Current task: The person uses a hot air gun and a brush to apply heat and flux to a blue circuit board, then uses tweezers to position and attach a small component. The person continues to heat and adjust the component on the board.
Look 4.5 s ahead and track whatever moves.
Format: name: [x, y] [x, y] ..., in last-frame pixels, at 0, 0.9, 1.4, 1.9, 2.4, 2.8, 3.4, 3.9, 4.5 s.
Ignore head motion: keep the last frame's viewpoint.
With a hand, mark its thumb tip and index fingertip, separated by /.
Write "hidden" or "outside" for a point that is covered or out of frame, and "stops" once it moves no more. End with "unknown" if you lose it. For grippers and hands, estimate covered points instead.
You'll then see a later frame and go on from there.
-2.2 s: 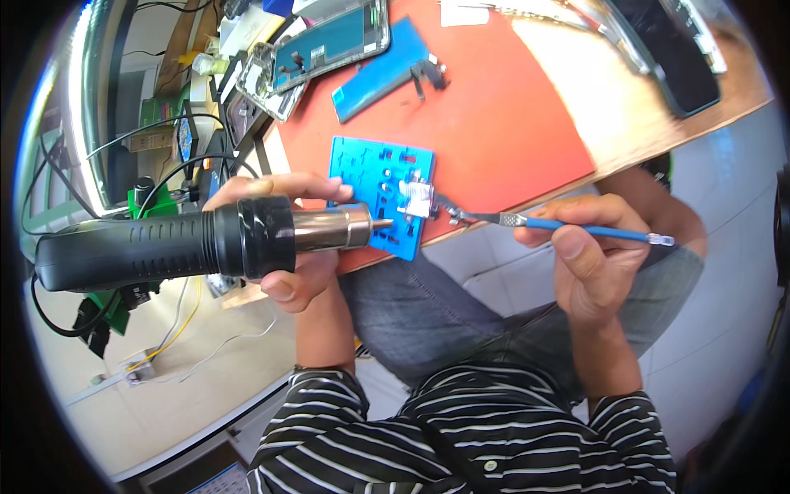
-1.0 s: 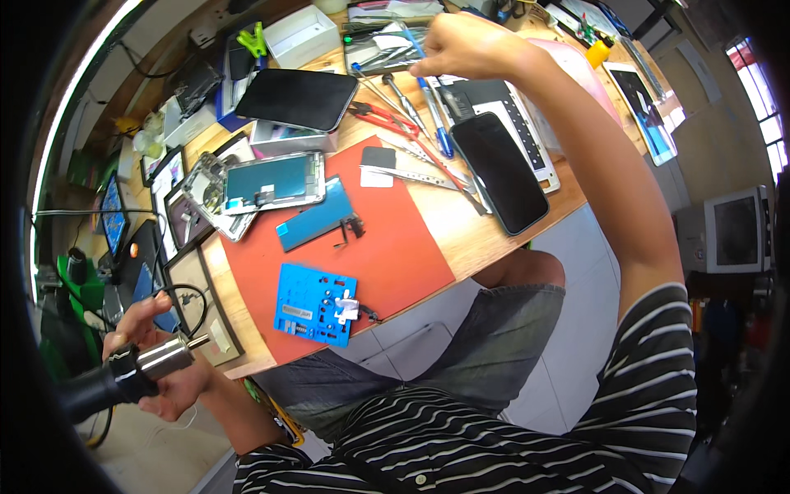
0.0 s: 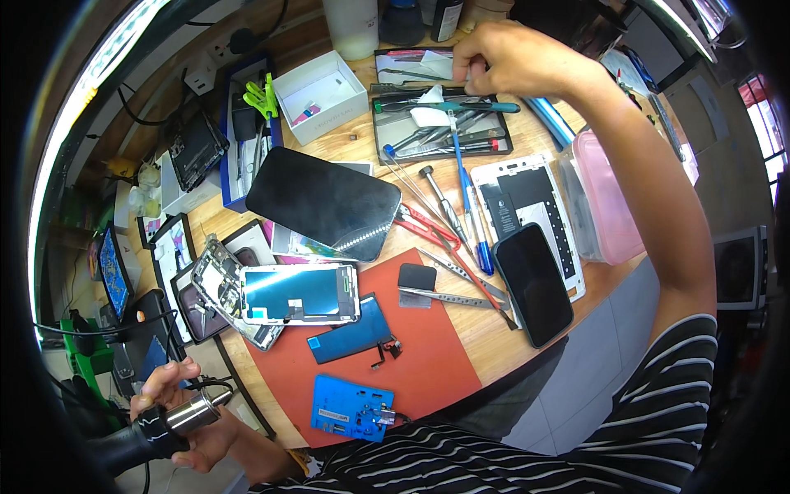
teal-handled tool: [479, 106] [479, 106] [456, 111] [462, 91] [520, 114] stops
crumpled white wipe: [430, 111] [430, 111] [430, 111] [430, 111] [430, 116] [457, 114] [496, 113] stops
left hand: [175, 454]/[134, 376] [167, 464]/[119, 375] [173, 458]/[128, 382] [149, 451]/[121, 396] [160, 439]/[138, 386] [158, 445]/[136, 405] [166, 450]/[138, 394] [170, 458]/[150, 390] [169, 453]/[145, 385]
right hand: [475, 86]/[470, 76] [471, 238]/[471, 230] [463, 112]/[447, 96] [474, 100]/[467, 84] [438, 99]/[429, 96] [472, 103]/[462, 97] [474, 87]/[473, 81] [466, 77]/[463, 75] [444, 79]/[442, 78]

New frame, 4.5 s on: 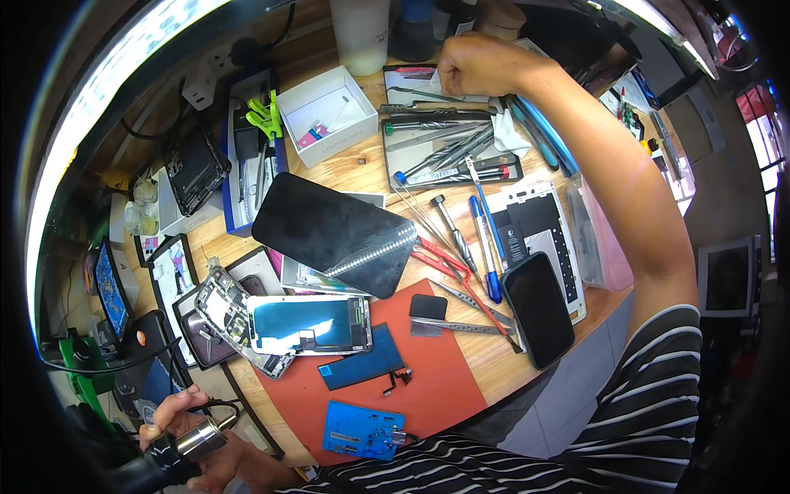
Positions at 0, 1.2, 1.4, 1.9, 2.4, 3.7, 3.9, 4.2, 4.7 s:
black hot air gun: [163, 462] [166, 459] [166, 460] [166, 457] [165, 462] [193, 489] outside outside outside
small scalpel blade: hidden hidden hidden hidden hidden [401, 374] [363, 479] [416, 482] hidden
left hand: [180, 477]/[150, 411] [187, 478]/[148, 410] [191, 484]/[149, 411] [188, 476]/[149, 405] [188, 472]/[145, 409] outside/[246, 454] outside outside outside
right hand: [451, 96]/[449, 95] [443, 101]/[440, 92] [442, 105]/[440, 97] [449, 113]/[459, 99] [432, 93]/[434, 87] [436, 400]/[421, 365] [409, 491]/[397, 476] [432, 484]/[425, 480] [457, 452]/[454, 436]

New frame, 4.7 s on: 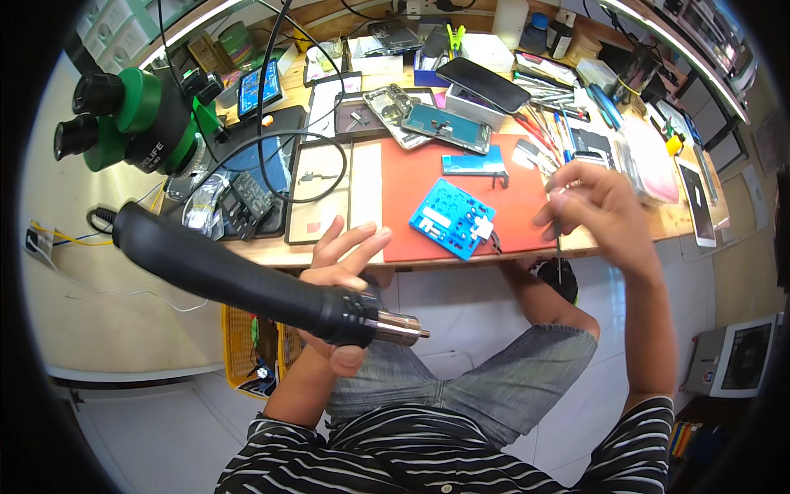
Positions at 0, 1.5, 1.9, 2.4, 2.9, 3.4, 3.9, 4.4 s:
black hot air gun: [269, 289] [289, 301] [289, 302] [285, 299] [282, 270] [323, 239] [375, 191] [401, 167]
small scalpel blade: hidden hidden hidden hidden [318, 120] [557, 235] [531, 238] [526, 236]
left hand: [356, 367]/[360, 288] [403, 310]/[376, 257] [401, 320]/[375, 254] [395, 323]/[372, 253] [373, 320]/[367, 249] [357, 275]/[346, 203] [405, 212]/[378, 170] [425, 183]/[402, 148]
right hand: [553, 197]/[549, 197] [355, 119]/[361, 117] [335, 127]/[332, 126] [334, 127]/[332, 126] [313, 114]/[308, 113] [573, 227]/[566, 223] [542, 246]/[545, 228] [536, 247]/[537, 235]

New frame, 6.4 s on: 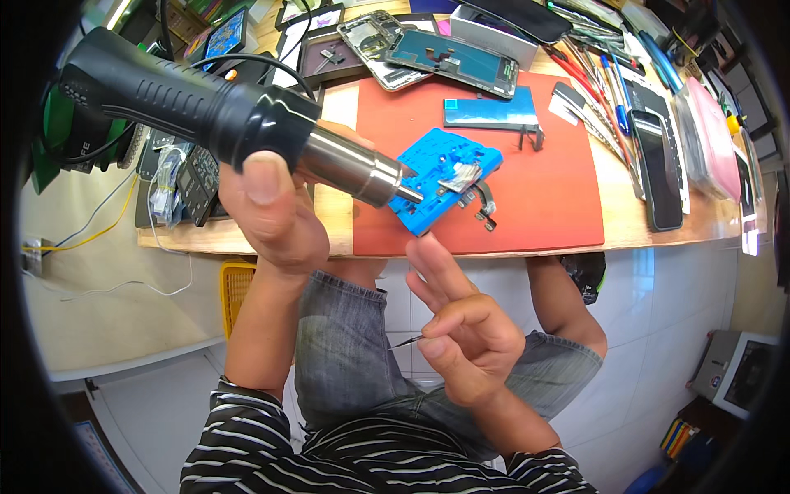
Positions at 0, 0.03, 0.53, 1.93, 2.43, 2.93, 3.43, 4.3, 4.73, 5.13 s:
black hot air gun: [235, 120] [236, 121] [242, 111] [365, 146] [374, 124] [384, 115] [393, 127] [451, 176] [463, 212] [466, 217]
small scalpel blade: [409, 341] [409, 341] [396, 335] [521, 266] [502, 254] [500, 241] [497, 249] [488, 234] [483, 232] [483, 229]
blue board fixture with flex cable: [442, 179] [443, 178] [442, 171] [463, 175] stops
left hand: [210, 162]/[290, 92] [216, 162]/[288, 95] [238, 151]/[295, 104] [382, 212]/[394, 122] [379, 169]/[380, 87] [384, 159]/[385, 85] [398, 172]/[397, 99] [398, 114]/[392, 75] [487, 207]/[433, 79] [511, 218]/[456, 85]
right hand: [415, 343]/[425, 333] [414, 344]/[424, 333] [399, 338]/[411, 326] [526, 288]/[538, 274] [508, 274]/[521, 260] [513, 258]/[523, 244] [503, 267]/[514, 252] [502, 251]/[512, 235] [494, 252]/[502, 236] [495, 249]/[503, 233]

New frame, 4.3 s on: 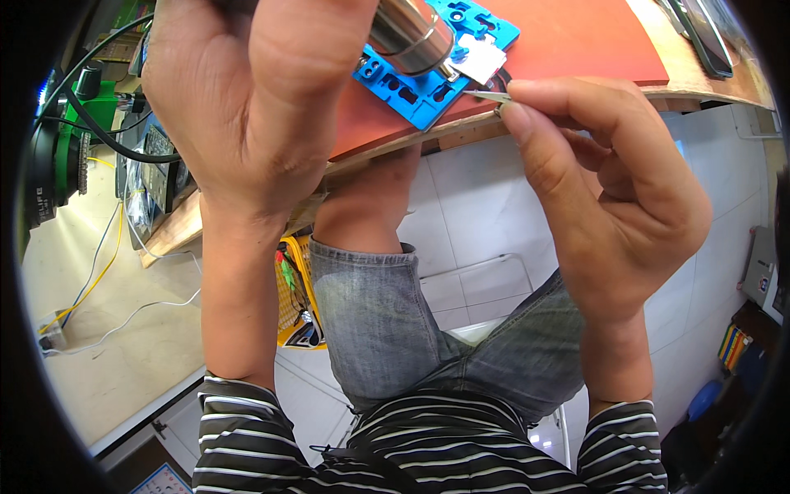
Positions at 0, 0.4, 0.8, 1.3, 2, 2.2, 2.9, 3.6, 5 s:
black hot air gun: [397, 25] [409, 33] [414, 36] [412, 36] [417, 37] [417, 35] outside [145, 165] [167, 63]
small scalpel blade: [489, 95] [480, 97] [481, 93] [476, 90] [480, 89] [478, 90] [476, 106] outside hidden
left hand: outside outside outside outside outside outside outside [214, 253]/[213, 73] [154, 88]/[226, 9]
right hand: [520, 117]/[526, 87] [508, 124]/[510, 92] [509, 120]/[511, 89] [512, 112]/[511, 86] [516, 109]/[514, 85] [513, 105]/[511, 81] [518, 133]/[513, 106] outside unknown

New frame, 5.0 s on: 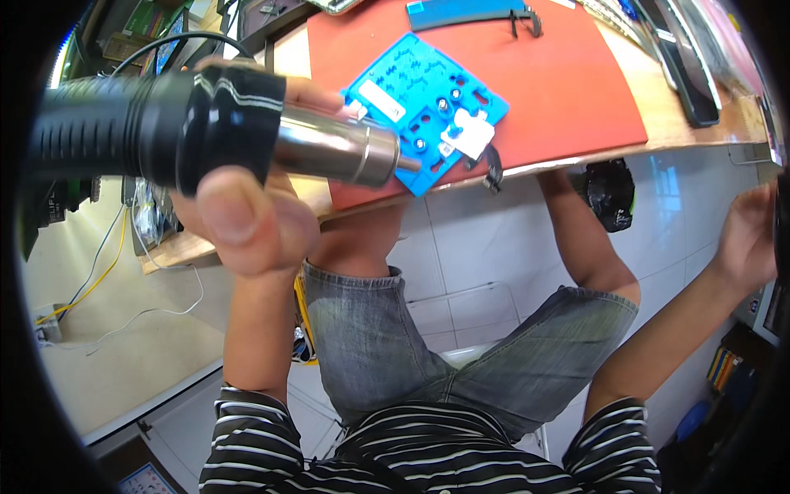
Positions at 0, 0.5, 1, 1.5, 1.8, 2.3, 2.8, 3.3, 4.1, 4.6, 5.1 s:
black hot air gun: [197, 130] [265, 31] [343, 71] [404, 112] [405, 116] [404, 115] [407, 113] [407, 119] stops
red-handled blade tool: hidden [623, 238] [569, 225] [587, 222] [586, 220] [586, 210] [589, 207] [587, 205] [603, 174] [608, 159] [615, 138]
left hand: [209, 183]/[243, 64] [192, 63]/[282, 37] [216, 29]/[259, 8] outside [424, 5]/outside [435, 5]/outside [435, 21]/outside [455, 21]/outside [448, 5]/outside [324, 26]/outside [419, 20]/outside

